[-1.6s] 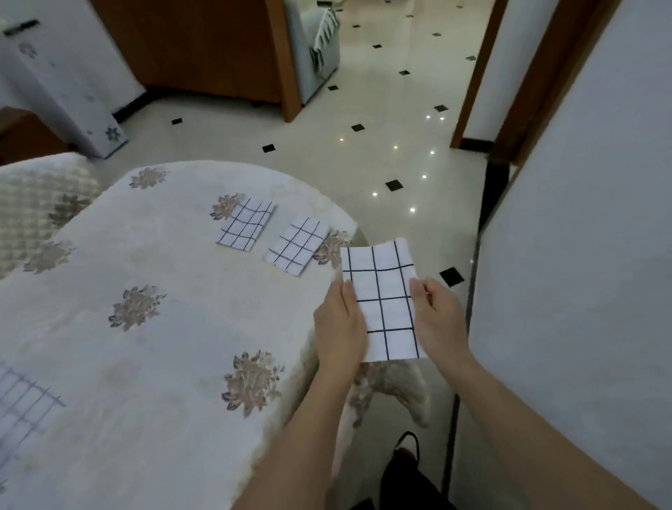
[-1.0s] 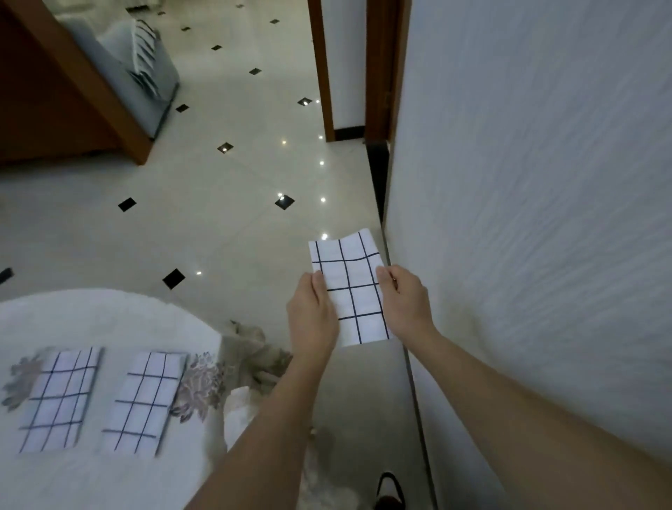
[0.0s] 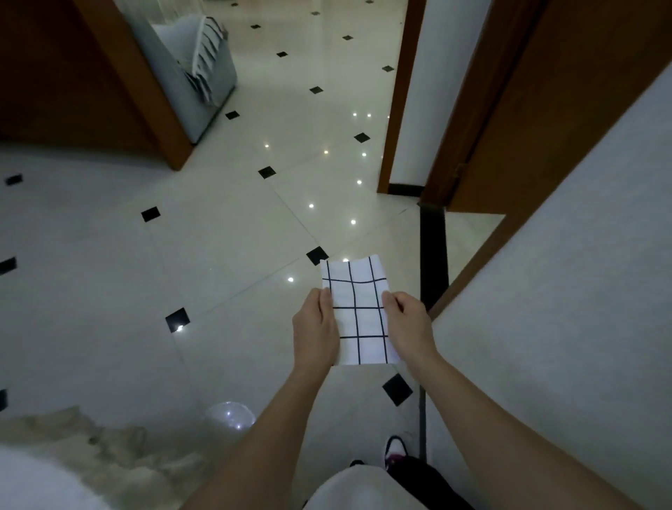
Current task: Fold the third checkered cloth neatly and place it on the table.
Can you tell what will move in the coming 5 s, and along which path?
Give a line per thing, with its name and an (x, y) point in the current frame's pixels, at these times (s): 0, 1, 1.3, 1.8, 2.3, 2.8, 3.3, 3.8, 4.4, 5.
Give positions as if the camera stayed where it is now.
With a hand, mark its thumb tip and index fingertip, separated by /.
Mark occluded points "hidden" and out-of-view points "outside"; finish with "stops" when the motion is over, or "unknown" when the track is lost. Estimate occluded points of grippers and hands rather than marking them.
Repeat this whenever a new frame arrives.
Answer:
white checkered cloth: (358, 310) (135, 240) (46, 282) outside outside outside outside outside outside outside
left hand: (324, 290)/(332, 314) (97, 253)/(121, 255) (4, 305)/(34, 303) outside outside outside outside outside outside outside
right hand: (386, 294)/(390, 320) (141, 212)/(150, 224) (49, 254)/(62, 264) outside outside outside outside outside outside outside

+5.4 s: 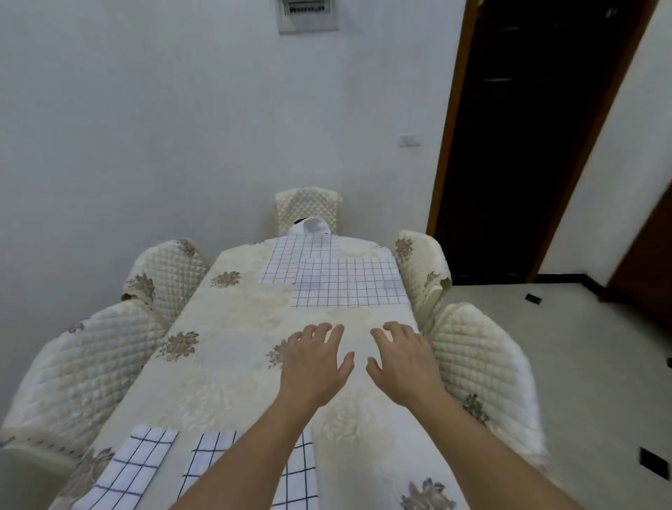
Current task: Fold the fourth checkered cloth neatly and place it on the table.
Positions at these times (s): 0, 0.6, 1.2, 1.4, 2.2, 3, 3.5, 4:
left hand: (351, 352)/(338, 328) (523, 421)/(510, 395) outside outside outside/(661, 300) (562, 228)/(549, 224) (501, 206)/(488, 205) (447, 213)/(434, 215)
right hand: (371, 368)/(378, 347) (579, 454)/(592, 427) outside outside outside (572, 235)/(569, 228) (506, 210)/(499, 206) (449, 217)/(439, 214)

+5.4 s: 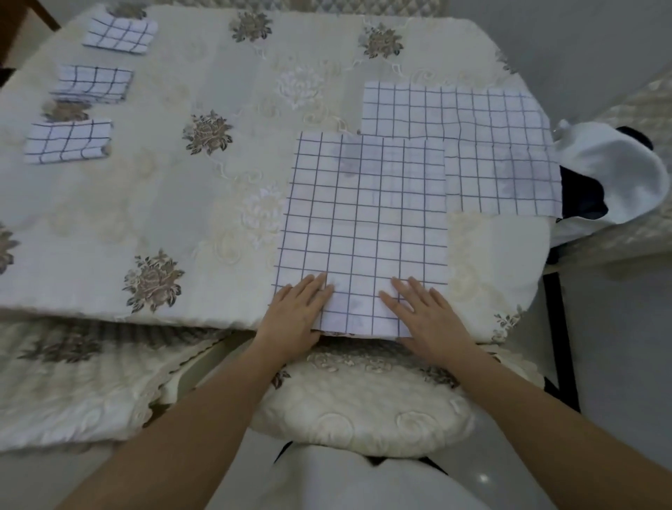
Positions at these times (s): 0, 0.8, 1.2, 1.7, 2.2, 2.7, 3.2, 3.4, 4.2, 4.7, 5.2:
white checkered cloth: (363, 231) (362, 238) (349, 272) (361, 257) (362, 249) (361, 245) (356, 249) (355, 251) (357, 247) (360, 246) (364, 244)
left hand: (318, 333)/(329, 285) (290, 320)/(306, 311) (270, 337)/(275, 352) (300, 215)/(293, 227) (296, 203)/(287, 209) (289, 214)/(282, 196) (343, 275)/(334, 242) (338, 278)/(331, 246) (332, 258)/(328, 225) (329, 270)/(328, 238) (328, 266)/(325, 236)
right hand: (398, 345)/(386, 294) (413, 336)/(397, 322) (415, 352)/(410, 357) (416, 228)/(427, 236) (412, 205)/(420, 210) (422, 199)/(430, 189) (363, 268)/(381, 240) (380, 272)/(400, 243) (390, 268)/(419, 244) (367, 269)/(385, 240) (367, 268)/(391, 239)

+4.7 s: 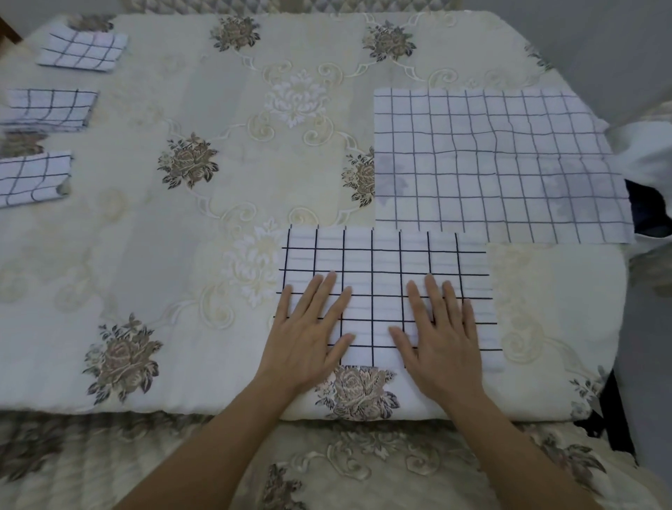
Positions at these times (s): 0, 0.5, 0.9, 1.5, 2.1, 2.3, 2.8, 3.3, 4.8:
white checkered cloth: (385, 295) (390, 293) (391, 293) (393, 291) (389, 291) (392, 290) (390, 290) (383, 288) (398, 285)
left hand: (349, 332)/(344, 288) (348, 328)/(341, 286) (345, 334)/(340, 290) (356, 316)/(350, 270) (329, 303)/(318, 265) (377, 279)/(368, 238) (348, 233)/(340, 195) (292, 273)/(270, 261) (296, 314)/(271, 304)
right hand: (397, 327)/(418, 286) (398, 326)/(426, 284) (399, 325)/(426, 285) (391, 312)/(426, 274) (456, 325)/(501, 296) (402, 274)/(434, 239) (455, 278)/(494, 247) (436, 278)/(436, 241) (298, 261)/(290, 256)

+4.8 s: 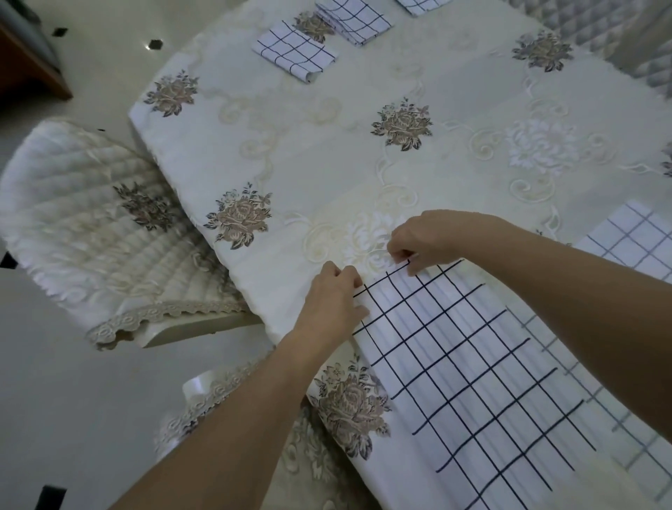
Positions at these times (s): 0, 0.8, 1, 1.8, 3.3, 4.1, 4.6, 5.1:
white checkered cloth: (469, 379) (453, 361) (444, 351) (488, 414) (488, 423) (504, 426) (513, 429) (517, 436)
left hand: (367, 307)/(358, 280) (349, 279)/(334, 284) (349, 273)/(341, 277) (409, 392)/(414, 361) outside/(501, 446) (501, 441)/(500, 378) (479, 429)/(479, 369) (470, 487)/(500, 429)
right hand: (408, 272)/(406, 262) (416, 241)/(413, 241) (427, 239)/(414, 237) (528, 357)/(503, 339) (567, 458)/(550, 439) (566, 457)/(548, 439) (446, 410)/(450, 353) outside/(539, 480)

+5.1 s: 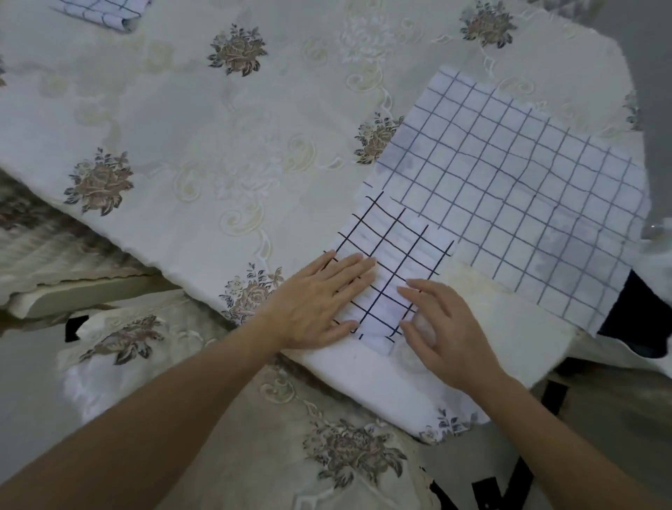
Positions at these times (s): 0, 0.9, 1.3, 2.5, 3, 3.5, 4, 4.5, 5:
left hand: (357, 318)/(369, 269) (348, 330)/(375, 293) (353, 334)/(378, 290) (375, 249)/(381, 201) (368, 241)/(378, 199) (367, 240)/(376, 198) (341, 283)/(349, 239) (374, 249)/(379, 204) (369, 244)/(375, 198)
right hand: (406, 318)/(402, 291) (387, 332)/(398, 300) (415, 324)/(417, 311) (387, 235)/(415, 215) (359, 232)/(398, 214) (366, 293)/(412, 271) (367, 294)/(412, 271) (366, 293)/(410, 270) (367, 241)/(412, 219)

